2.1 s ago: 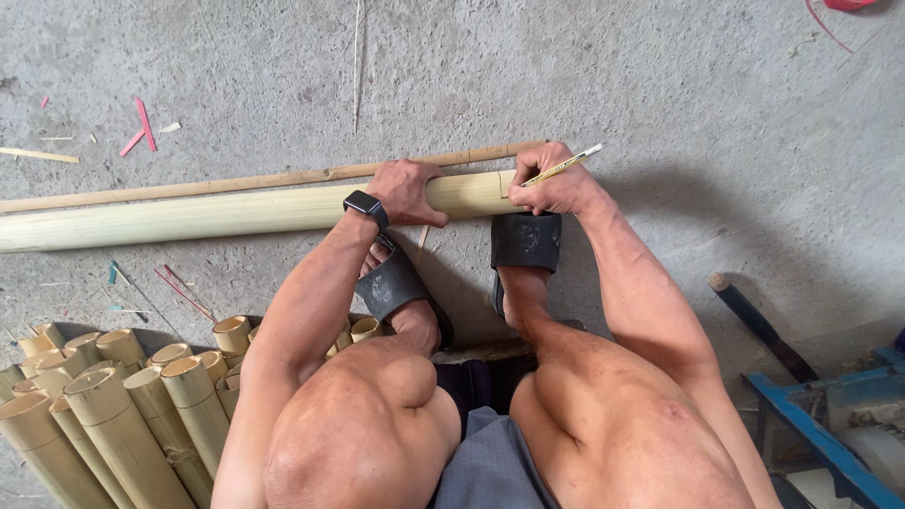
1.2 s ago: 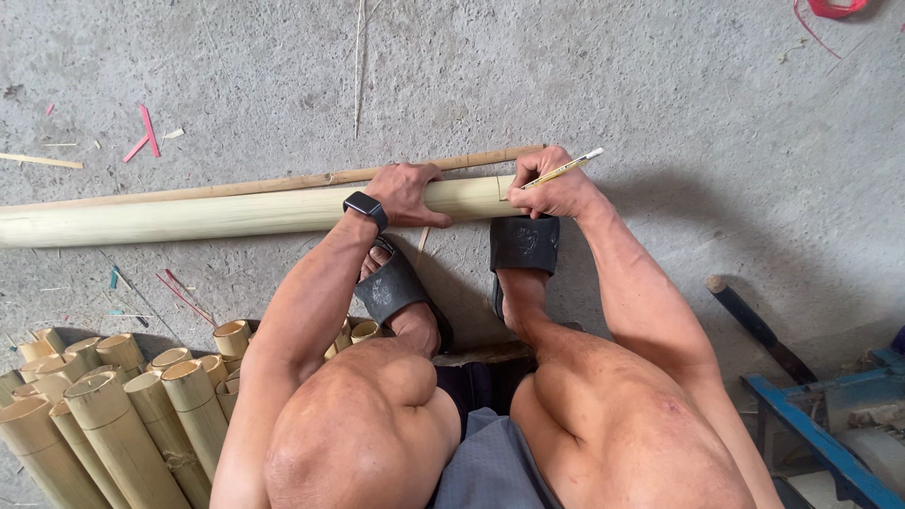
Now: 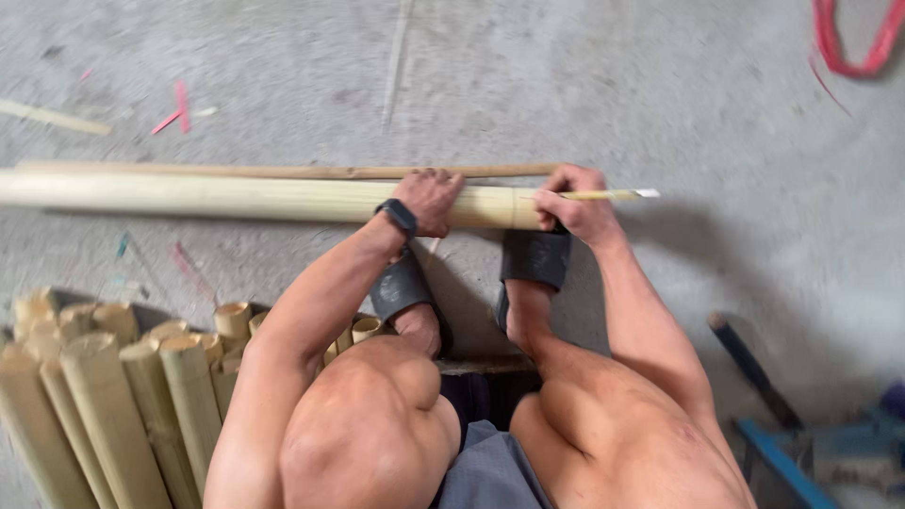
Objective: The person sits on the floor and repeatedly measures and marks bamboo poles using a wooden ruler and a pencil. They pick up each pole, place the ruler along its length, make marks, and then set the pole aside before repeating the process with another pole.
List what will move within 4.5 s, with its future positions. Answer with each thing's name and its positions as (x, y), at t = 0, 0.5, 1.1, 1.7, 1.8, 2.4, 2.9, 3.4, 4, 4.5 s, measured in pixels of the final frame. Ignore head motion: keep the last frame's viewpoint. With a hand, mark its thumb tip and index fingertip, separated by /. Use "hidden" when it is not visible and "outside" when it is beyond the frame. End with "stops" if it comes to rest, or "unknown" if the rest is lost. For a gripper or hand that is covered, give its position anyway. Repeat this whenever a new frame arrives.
yellow pencil: (605, 195) (578, 201) (575, 181) (624, 190) (650, 202) (683, 279) (650, 237) (698, 130) (560, 167) (571, 159)
pale green bamboo pole: (269, 198) outside outside hidden hidden hidden hidden hidden hidden hidden
pale green bamboo pole: hidden hidden hidden hidden hidden hidden (850, 73) (832, 50) (792, 81) (577, 163)
left hand: (446, 232)/(453, 182) (189, 248)/(162, 190) (102, 430)/(24, 410) (381, 23)/outside outside outside (597, 6)/outside outside (564, 107)/(537, 54) (349, 237)/(357, 182)
right hand: (542, 197)/(549, 201) (528, 184)/(533, 194) (514, 175)/(520, 181) (573, 170)/(576, 179) (597, 179)/(597, 187) (634, 244)/(630, 251) (611, 208)/(606, 216) (682, 127)/(666, 143) (525, 171)/(521, 166) (565, 166)/(565, 175)

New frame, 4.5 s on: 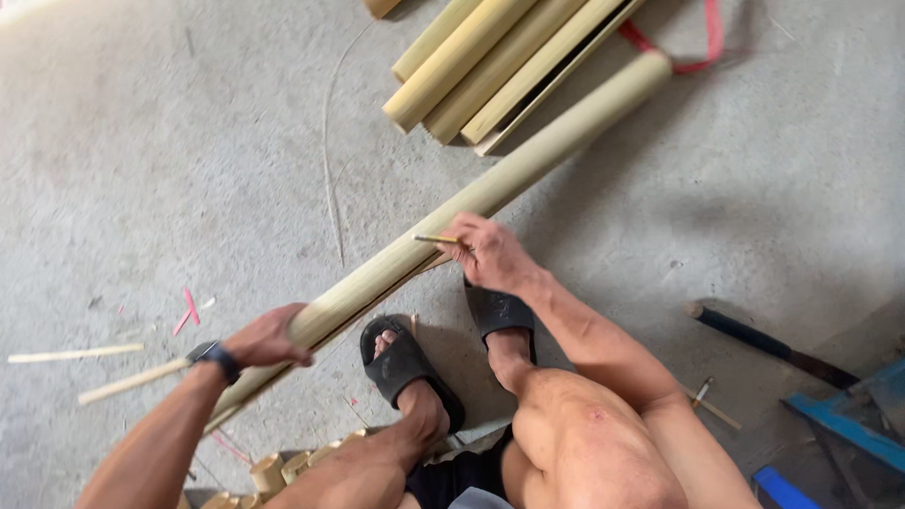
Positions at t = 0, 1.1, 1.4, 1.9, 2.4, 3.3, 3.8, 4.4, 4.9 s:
yellow pencil: (444, 240) (418, 236) (433, 242) (456, 213) (457, 221) (459, 234) (534, 182) (524, 221) (505, 241)
wooden ruler stick: (276, 331) (276, 331) (276, 331) (276, 331) (276, 331) (340, 295) (387, 264) (381, 271) (398, 276)
pale green bamboo pole: (431, 243) (409, 286) (407, 291) (421, 288) (374, 154) (405, 318) (392, 300) (390, 293) (389, 303)
left hand: (311, 358)/(314, 311) (316, 334)/(306, 301) (306, 343)/(252, 331) (442, 306)/(424, 271) (394, 191)/(351, 150) (294, 323)/(310, 327) (258, 333)/(214, 359) (233, 335)/(205, 341) (229, 330)/(204, 342)
right hand: (439, 247)/(448, 253) (427, 256)/(433, 238) (444, 250)/(445, 237) (448, 237)/(473, 236) (485, 207)/(500, 186) (465, 265)/(466, 242) (521, 211)/(514, 197) (517, 237)/(509, 220) (501, 253)/(493, 239)

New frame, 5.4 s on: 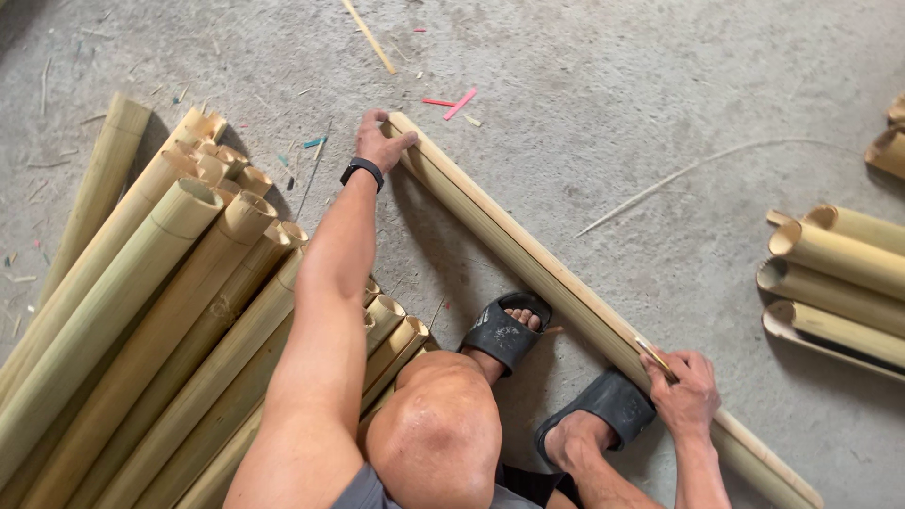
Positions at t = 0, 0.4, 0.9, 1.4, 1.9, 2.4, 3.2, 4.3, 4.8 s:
yellow pencil: (656, 361) (658, 344) (820, 418) (722, 389) (708, 386) (724, 384) (707, 386) stops
wooden ruler stick: (601, 308) (605, 293) (544, 231) (480, 203) (486, 211) (495, 208) (552, 193) stops
pale green bamboo pole: (587, 320) (588, 304) (525, 238) (475, 212) (479, 218) (484, 212) (507, 213) (503, 214) (512, 214)
left hand: (413, 138)/(385, 112) (590, 319)/(620, 287) (505, 246)/(535, 222) (471, 230)/(506, 206) (471, 230)/(507, 204) (474, 227)/(509, 201) (578, 334)/(616, 308) (575, 331)/(597, 302) (585, 328)/(599, 301)
right hand: (645, 361)/(653, 352) (648, 349)/(657, 340) (776, 378)/(738, 366) (676, 363)/(680, 368) (668, 359)/(676, 368) (681, 352)/(685, 359) (667, 360)/(673, 368) stops

